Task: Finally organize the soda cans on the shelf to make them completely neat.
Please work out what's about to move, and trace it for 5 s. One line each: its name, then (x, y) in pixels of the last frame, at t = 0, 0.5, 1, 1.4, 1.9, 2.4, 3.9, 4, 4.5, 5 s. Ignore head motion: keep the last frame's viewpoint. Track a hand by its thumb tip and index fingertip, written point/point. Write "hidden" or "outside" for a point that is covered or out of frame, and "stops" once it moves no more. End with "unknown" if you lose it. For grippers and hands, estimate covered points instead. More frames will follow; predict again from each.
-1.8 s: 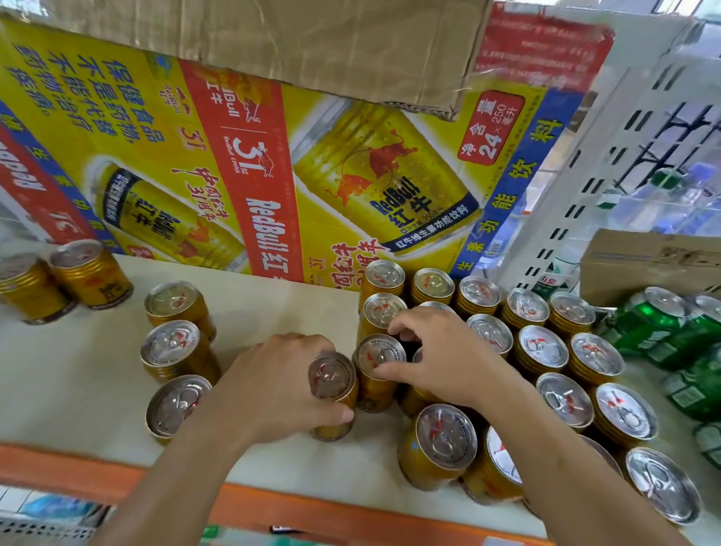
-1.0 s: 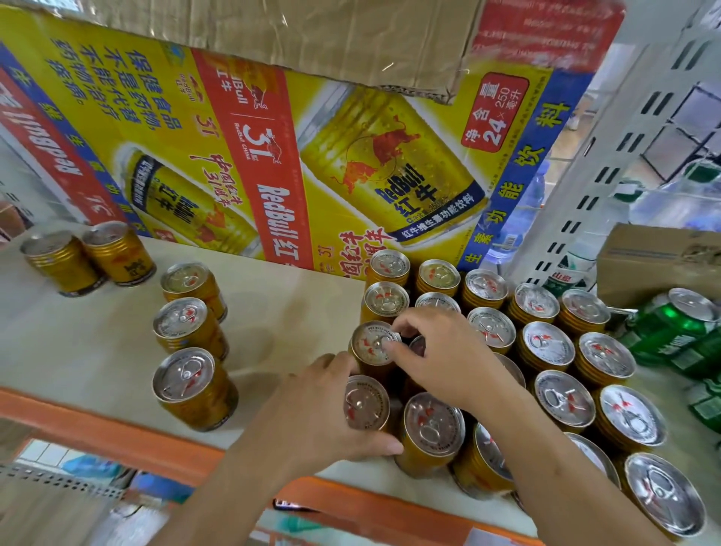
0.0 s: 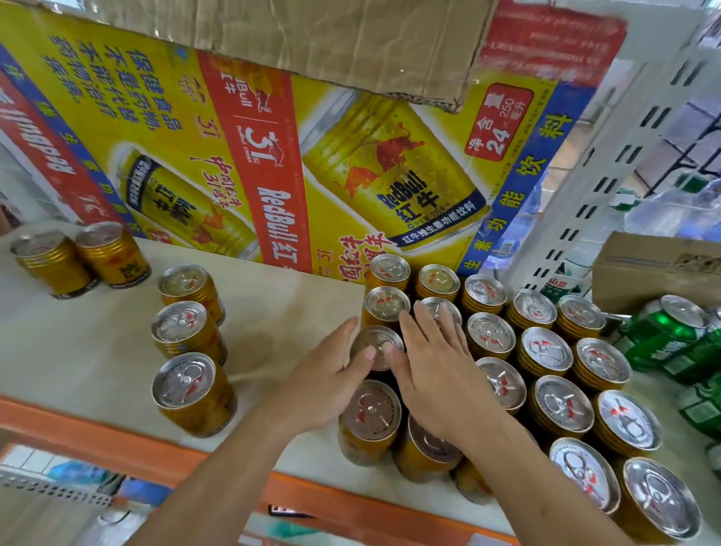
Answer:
gold Red Bull can: (190, 293) (190, 293) (194, 294) (297, 279) (343, 277) (345, 273) stops
gold Red Bull can: (188, 331) (188, 331) (135, 337) (213, 310) (274, 317) (302, 315) (336, 311) stops
left hand: (377, 343)/(380, 311) (212, 327)/(187, 295) (145, 326)/(129, 309) (228, 302)/(217, 274) (288, 311)/(284, 275) (321, 309)/(305, 290) (358, 313)/(339, 268) (358, 313)/(337, 265) (347, 274)/(338, 247) (335, 271)/(324, 258)
right hand: (385, 340)/(399, 301) (236, 305)/(245, 285) (163, 289)/(181, 269) (271, 258)/(295, 262) (315, 256)/(347, 256) (343, 266)/(363, 266) (375, 312)/(394, 301) (374, 311)/(390, 292) (376, 311)/(393, 299) (356, 289)/(371, 290)

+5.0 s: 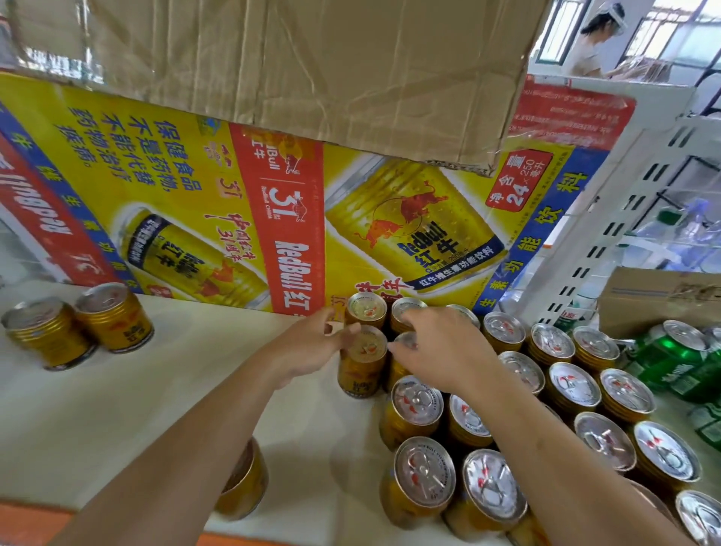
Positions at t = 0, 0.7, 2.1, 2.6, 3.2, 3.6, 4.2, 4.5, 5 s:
gold Red Bull can: (239, 481) (269, 446) (349, 402) stops
gold Red Bull can: (48, 333) (48, 333) hidden (45, 341) (121, 364) (216, 399) (270, 403) (290, 381) (318, 319)
gold Red Bull can: (114, 317) (114, 317) (114, 317) (110, 318) (224, 374) (309, 450) (348, 472) (354, 473) (356, 477)
left hand: (362, 321)/(342, 305) (222, 412)/(237, 409) (98, 319)/(88, 282) (59, 350)/(62, 305) (134, 372)/(165, 318) (234, 413)/(260, 350) (291, 419)/(301, 353) (310, 392)/(311, 335) (334, 326)/(329, 277)
right hand: (387, 339)/(402, 338) (233, 446)/(282, 406) (176, 358)/(204, 322) (81, 318)/(95, 280) (173, 335)/(223, 337) (257, 418)/(313, 403) (302, 469)/(350, 417) (317, 426)/(370, 399) (352, 367)/(376, 327)

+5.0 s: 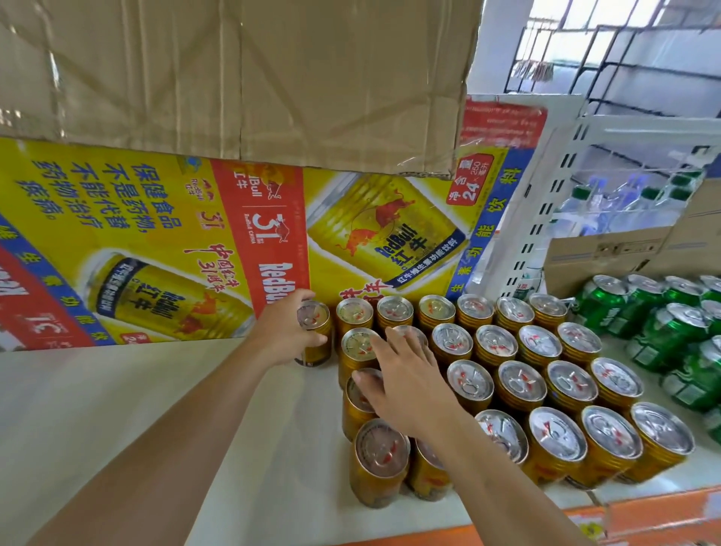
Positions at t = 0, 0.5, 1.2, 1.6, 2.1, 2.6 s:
gold Red Bull can: (313, 332) (311, 332) (309, 333) (312, 329) (313, 329) (329, 333)
left hand: (328, 335)/(314, 292) (312, 340)/(317, 303) (316, 331)/(313, 305) (316, 324)/(309, 301) (314, 321)/(302, 306) (451, 407)/(434, 351)
right hand: (357, 367)/(369, 328) (360, 370)/(371, 329) (356, 368)/(366, 331) (357, 368)/(364, 331) (357, 364)/(368, 336) (483, 378)/(487, 345)

